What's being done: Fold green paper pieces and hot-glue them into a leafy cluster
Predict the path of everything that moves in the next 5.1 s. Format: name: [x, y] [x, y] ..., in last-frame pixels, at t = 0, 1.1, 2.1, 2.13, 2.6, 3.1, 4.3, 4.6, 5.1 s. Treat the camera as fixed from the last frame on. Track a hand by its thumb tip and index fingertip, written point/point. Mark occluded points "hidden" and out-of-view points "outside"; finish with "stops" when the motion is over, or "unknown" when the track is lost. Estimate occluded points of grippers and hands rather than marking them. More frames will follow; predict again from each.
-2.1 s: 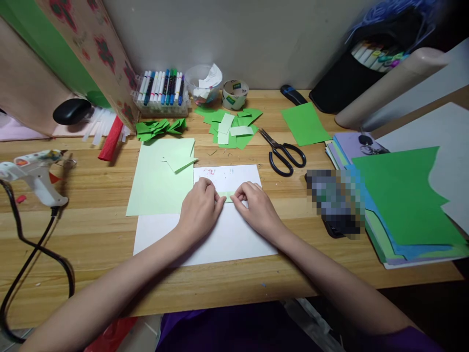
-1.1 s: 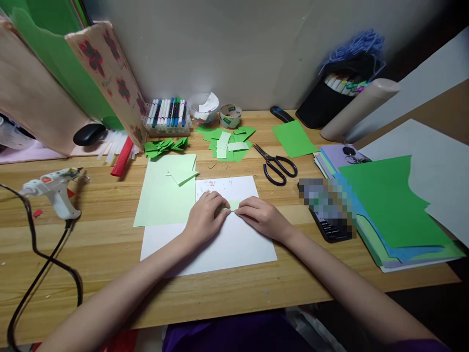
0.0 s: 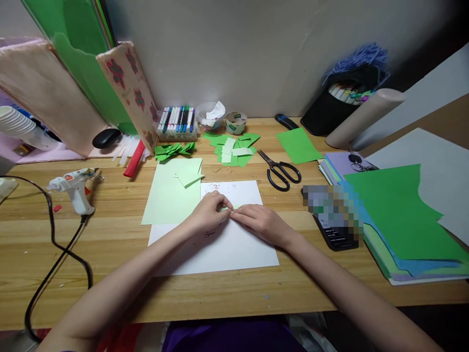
small light green folded paper: [225, 208] [235, 200] [235, 205] [235, 206] [231, 206] [228, 205] [231, 206] stops
left hand: [224, 210]/[230, 210] [234, 191]/[237, 202] [237, 199]/[237, 204] [237, 199]/[238, 204] [239, 206]/[238, 206] [235, 207]/[234, 209] [236, 199]/[236, 207] [233, 199]/[232, 207] [232, 199]/[233, 207]
right hand: [242, 222]/[230, 219] [241, 195]/[242, 195] [246, 205]/[239, 203] [246, 206]/[239, 204] [244, 208]/[238, 208] [242, 208]/[234, 206] [239, 201]/[237, 201] [239, 201]/[238, 204] [237, 200]/[241, 204]

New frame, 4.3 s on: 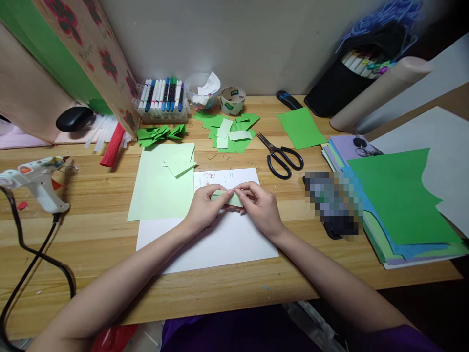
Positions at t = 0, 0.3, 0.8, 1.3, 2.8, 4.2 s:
small light green folded paper: [229, 198] [229, 198] [230, 197] [232, 201] [229, 199] [237, 203]
left hand: [234, 191]/[234, 199] [231, 191]/[230, 200] [229, 190]/[230, 200] [234, 197]/[232, 204] [234, 200]/[227, 208] [235, 196]/[233, 199]
right hand: [238, 192]/[235, 192] [237, 193]/[236, 195] [236, 192]/[239, 195] [237, 195]/[237, 198] [236, 197]/[237, 200] [242, 197]/[243, 199]

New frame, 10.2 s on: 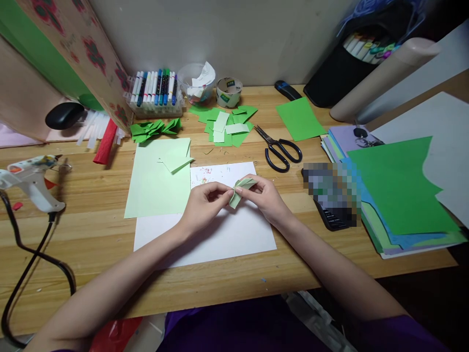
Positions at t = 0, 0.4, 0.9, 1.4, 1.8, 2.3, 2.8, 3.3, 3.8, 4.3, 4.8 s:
small light green folded paper: [240, 191] [240, 192] [241, 192] [240, 193] [240, 198] [237, 199] [233, 200] [234, 198] stops
left hand: [234, 193]/[235, 195] [234, 195]/[233, 197] [235, 193]/[235, 198] [232, 192]/[234, 200] [235, 197]/[233, 203] [236, 195]/[231, 202] [231, 191]/[229, 202] [227, 196]/[228, 198] [225, 202]/[231, 197] stops
right hand: [236, 189]/[239, 191] [235, 191]/[237, 192] [236, 189]/[239, 192] [235, 191]/[240, 192] [235, 194]/[238, 194] [235, 193]/[235, 196] [236, 190]/[236, 193] [237, 192]/[236, 194] [241, 191]/[240, 193] [241, 192]/[238, 195] [245, 198]/[234, 196]

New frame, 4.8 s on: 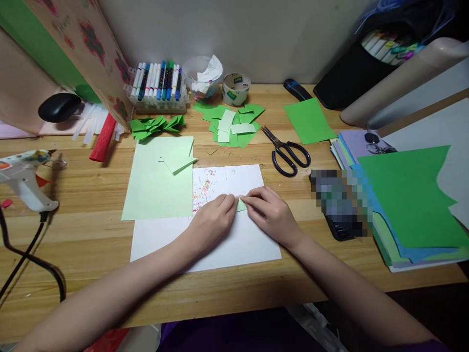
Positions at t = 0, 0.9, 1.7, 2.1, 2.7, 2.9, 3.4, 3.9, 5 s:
small light green folded paper: [241, 204] [242, 206] [236, 207] [235, 207] [232, 212] stops
left hand: [231, 209]/[236, 205] [231, 210]/[237, 207] [229, 202]/[224, 194] [230, 200]/[228, 199] [229, 198]/[227, 197] [228, 199]/[230, 195] [228, 197]/[228, 197] [229, 198]/[230, 200] [221, 204]/[233, 202]
right hand: [250, 204]/[239, 200] [250, 204]/[240, 204] [245, 205]/[235, 202] [245, 205]/[236, 204] [240, 212]/[230, 206] stops

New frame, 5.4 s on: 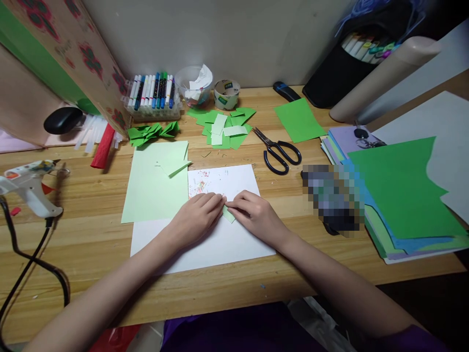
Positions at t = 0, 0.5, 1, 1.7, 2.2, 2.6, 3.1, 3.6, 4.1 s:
small light green folded paper: [227, 213] [226, 213] [221, 212] [218, 208] stops
left hand: [220, 213]/[228, 203] [211, 219]/[225, 208] [211, 201]/[209, 196] [217, 217]/[222, 212] [213, 223]/[222, 214] [213, 221]/[222, 213] [213, 221]/[221, 214] [214, 221]/[221, 216] [215, 221]/[221, 210]

